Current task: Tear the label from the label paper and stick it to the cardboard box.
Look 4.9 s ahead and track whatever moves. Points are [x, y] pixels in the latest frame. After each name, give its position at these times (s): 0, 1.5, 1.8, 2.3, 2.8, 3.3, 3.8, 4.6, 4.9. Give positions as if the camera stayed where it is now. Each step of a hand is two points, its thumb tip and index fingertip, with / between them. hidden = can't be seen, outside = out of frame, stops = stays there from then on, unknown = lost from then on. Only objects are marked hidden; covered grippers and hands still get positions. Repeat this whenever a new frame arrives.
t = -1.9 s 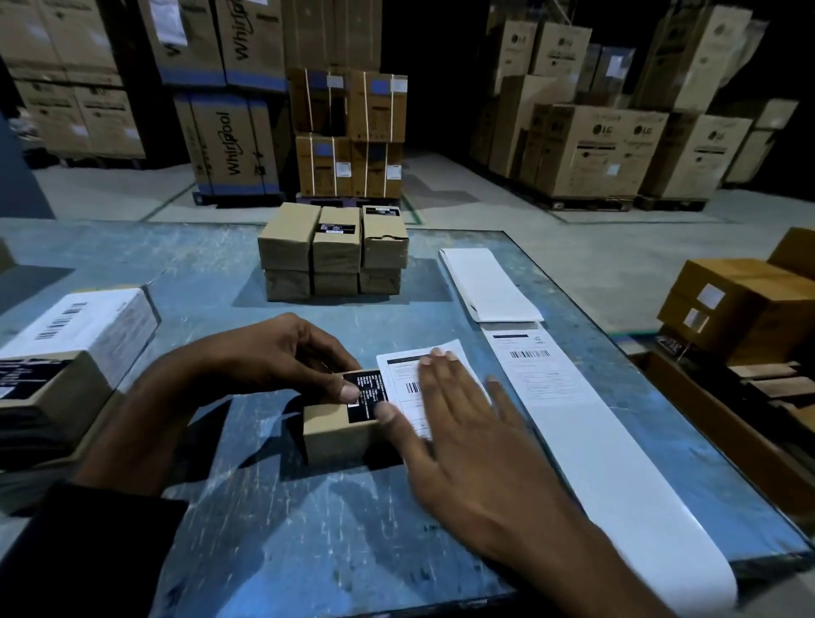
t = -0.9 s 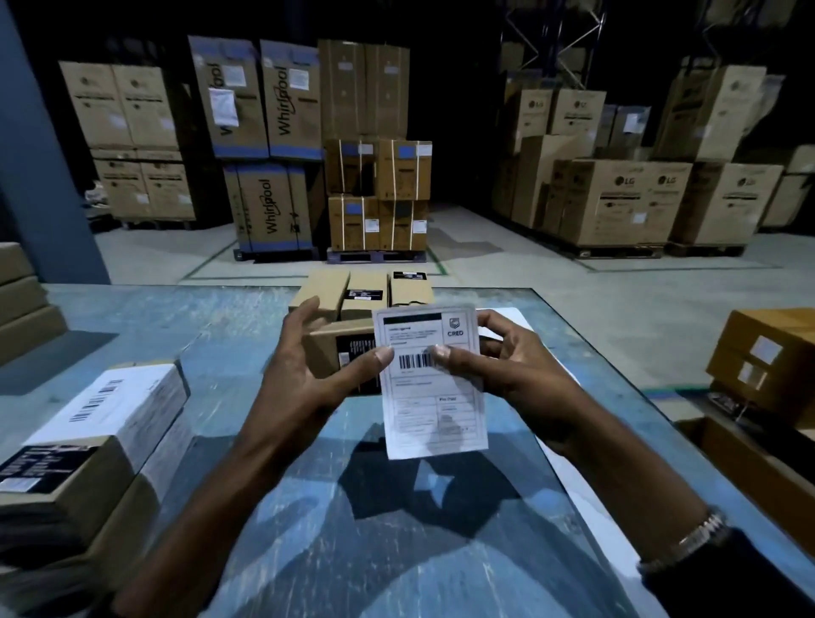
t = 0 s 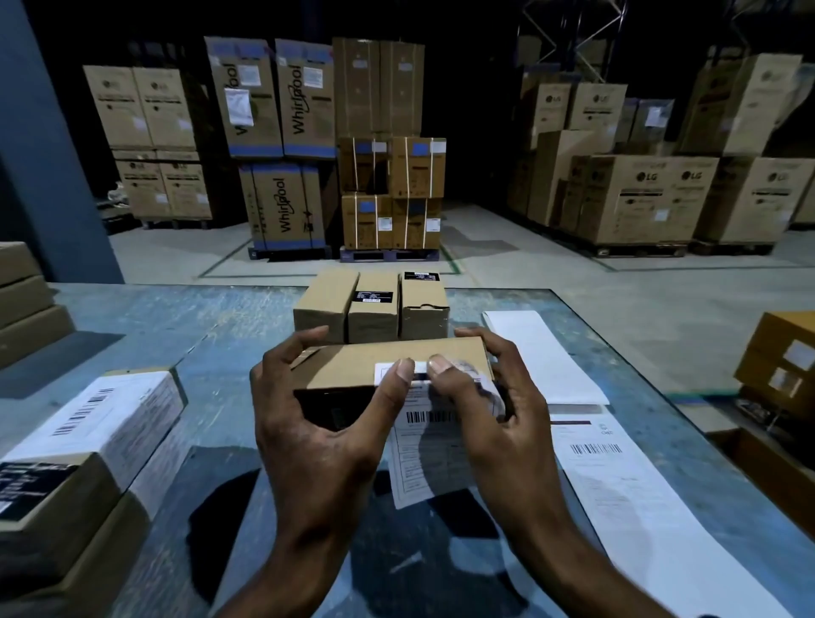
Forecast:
small cardboard box with white shipping label: [392, 380] [388, 383] [393, 388] [388, 396] [391, 395] [437, 380] [444, 426] [420, 470] [420, 480]
left hand: [403, 375]/[329, 332] [374, 370]/[324, 338] [411, 389]/[337, 347] [381, 382]/[335, 349] [369, 377]/[337, 350] [442, 417]/[415, 343] [427, 490]/[449, 395] [417, 500]/[436, 444] [415, 486]/[415, 453]
right hand: [446, 367]/[454, 333] [494, 352]/[452, 320] [466, 363]/[459, 323] [472, 365]/[454, 332] [491, 356]/[450, 341] [483, 334]/[464, 369] [482, 379]/[470, 399] [510, 515]/[462, 433] [489, 498]/[450, 442]

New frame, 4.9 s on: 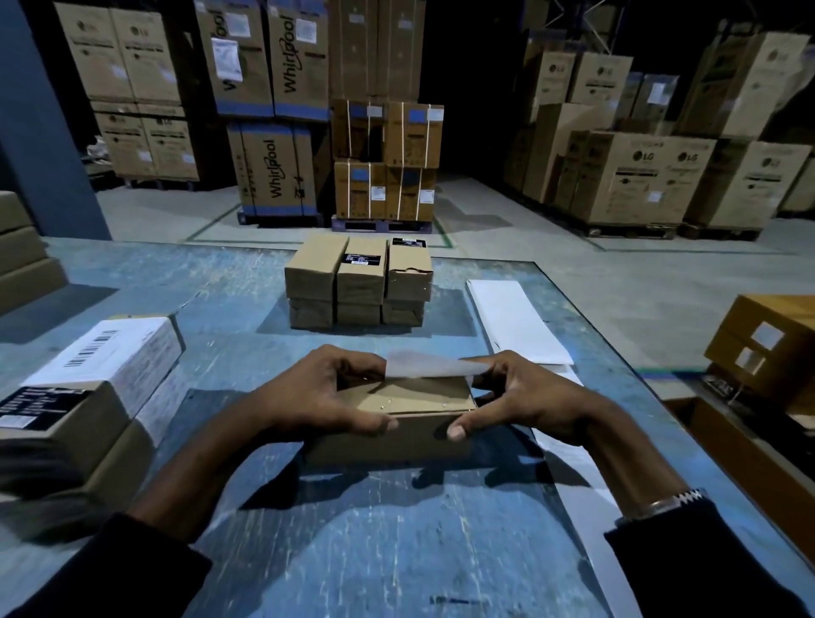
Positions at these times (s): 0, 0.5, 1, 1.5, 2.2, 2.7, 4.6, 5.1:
small cardboard box with white shipping label: [397, 418] [393, 422] [397, 412] [390, 420] [388, 421] [392, 419] [413, 386] [414, 388]
left hand: [392, 422]/[394, 396] [395, 436]/[414, 380] [404, 419]/[418, 393] [409, 410]/[407, 393] [381, 418]/[400, 377] [399, 424]/[405, 375] [431, 401]/[393, 322] [430, 397]/[385, 323]
right hand: [457, 433]/[425, 387] [454, 442]/[421, 387] [455, 337]/[433, 335] [429, 400]/[418, 374] [421, 418]/[411, 381] [444, 425]/[421, 371] [410, 355]/[404, 309] unknown

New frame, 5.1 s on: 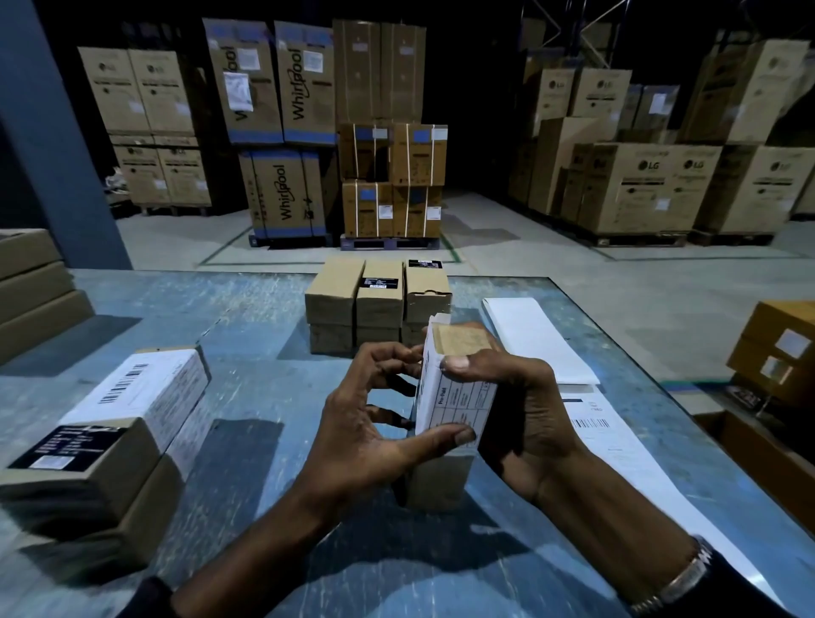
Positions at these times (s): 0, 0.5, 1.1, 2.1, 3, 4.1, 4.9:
small cardboard box with white shipping label: [446, 418] [445, 418] [440, 415] [433, 413] [441, 413] [430, 411] [415, 419]
left hand: [463, 428]/[412, 352] [459, 434]/[415, 355] [445, 426]/[414, 359] [435, 423]/[404, 356] [474, 445]/[416, 363] [432, 380]/[391, 387] [424, 373]/[424, 329]

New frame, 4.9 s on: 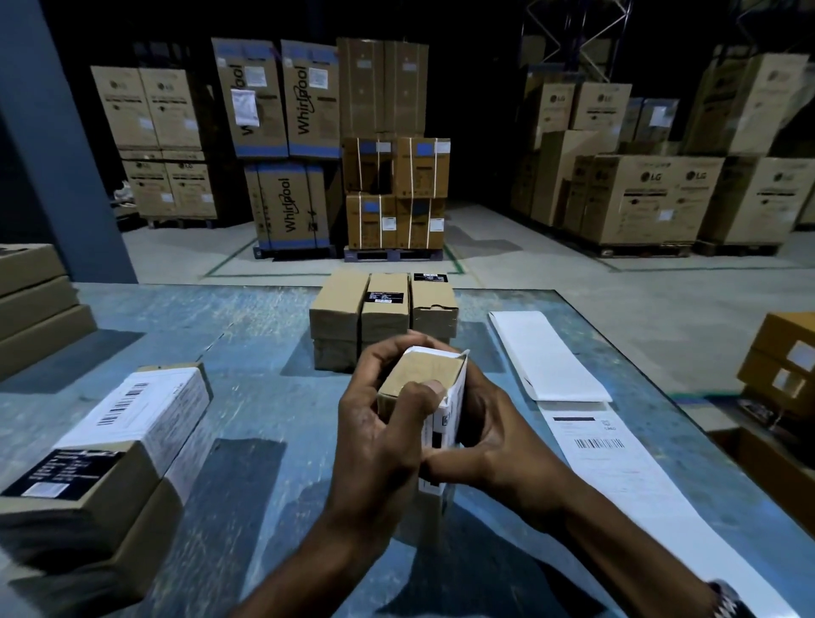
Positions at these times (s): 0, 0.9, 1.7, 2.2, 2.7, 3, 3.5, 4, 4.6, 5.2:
small cardboard box with white shipping label: [424, 443] [424, 441] [439, 438] stops
left hand: [433, 396]/[432, 348] [423, 371]/[428, 344] [420, 376]/[419, 337] [431, 391]/[429, 352] [402, 356]/[425, 370] [438, 393]/[441, 344] [430, 368]/[448, 343] [440, 399]/[448, 353] [427, 375]/[444, 339] [439, 389]/[429, 335]
right hand: [414, 458]/[409, 349] [395, 456]/[418, 376] [454, 391]/[443, 356] [452, 387]/[442, 360] [482, 332]/[433, 350] [447, 380]/[423, 354] [449, 338]/[422, 352] [464, 392]/[427, 369] [478, 333]/[425, 351] [440, 385]/[413, 361]

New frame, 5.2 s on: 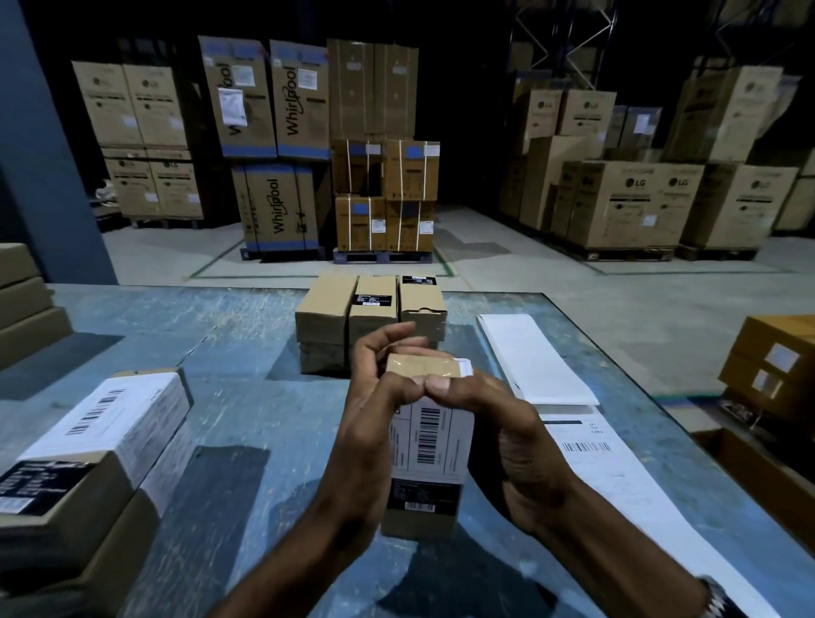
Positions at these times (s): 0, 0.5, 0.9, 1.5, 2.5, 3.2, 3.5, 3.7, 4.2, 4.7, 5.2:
small cardboard box with white shipping label: [427, 446] [428, 447] [422, 444] [414, 428] [186, 504] [179, 502] stops
small cardboard box with black sticker: [422, 306] [422, 306] [422, 306] [422, 306] [422, 306] [422, 306] [422, 306] [421, 305] [453, 307] [406, 446] [429, 472]
left hand: [426, 394]/[417, 339] [402, 392]/[407, 339] [383, 354]/[404, 325] [473, 480]/[449, 394] [223, 545]/[245, 441] [372, 437]/[368, 369] [455, 327]/[425, 290] [459, 330]/[421, 296] [479, 323]/[462, 276] [355, 363]/[366, 394] [435, 485]/[422, 426]
right hand: [428, 390]/[400, 366] [457, 353]/[410, 360] [420, 408]/[405, 342] [444, 379]/[421, 402] [402, 438]/[413, 422] [415, 422]/[419, 407] [462, 392]/[460, 397] [474, 388]/[471, 393] [516, 364]/[510, 369] [434, 449]/[432, 424] [500, 485]/[461, 420]

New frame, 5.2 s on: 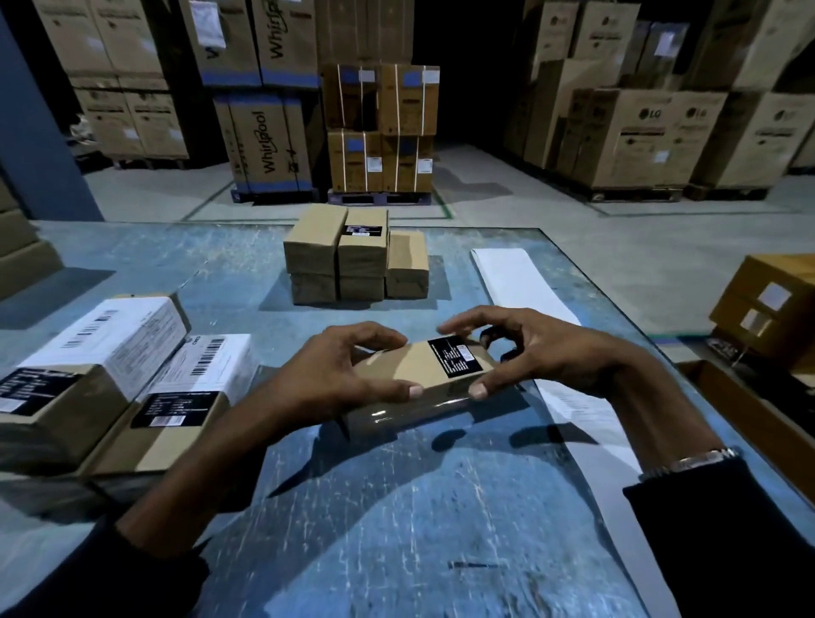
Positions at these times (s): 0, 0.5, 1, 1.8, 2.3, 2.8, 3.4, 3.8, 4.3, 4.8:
small cardboard box with black sticker: [414, 385] [400, 459] [401, 490] [393, 431] stops
white shipping label with barcode: [573, 398] [573, 398] [573, 398] [573, 398] [573, 398] [632, 446] [622, 435] [618, 418] [647, 446] [660, 423]
long white strip of label paper: [586, 427] [586, 427] [586, 427] [586, 427] [586, 427] [700, 577] [676, 558] [689, 537] [669, 536] [669, 524]
left hand: [419, 397]/[410, 347] [409, 423]/[410, 370] [344, 519]/[425, 377] [419, 358]/[383, 355] [629, 518]/[575, 484] [652, 528]/[603, 488] [630, 529]/[613, 475] [646, 537]/[603, 482] [649, 510]/[593, 356] [653, 516]/[561, 345]
right hand: [480, 396]/[446, 341] [471, 396]/[443, 333] [481, 451]/[445, 415] [466, 350]/[466, 345] [577, 421]/[574, 402] [629, 490]/[612, 472] [628, 461]/[620, 461] [641, 408]/[643, 415] [640, 437]/[641, 438] [695, 382]/[694, 381]

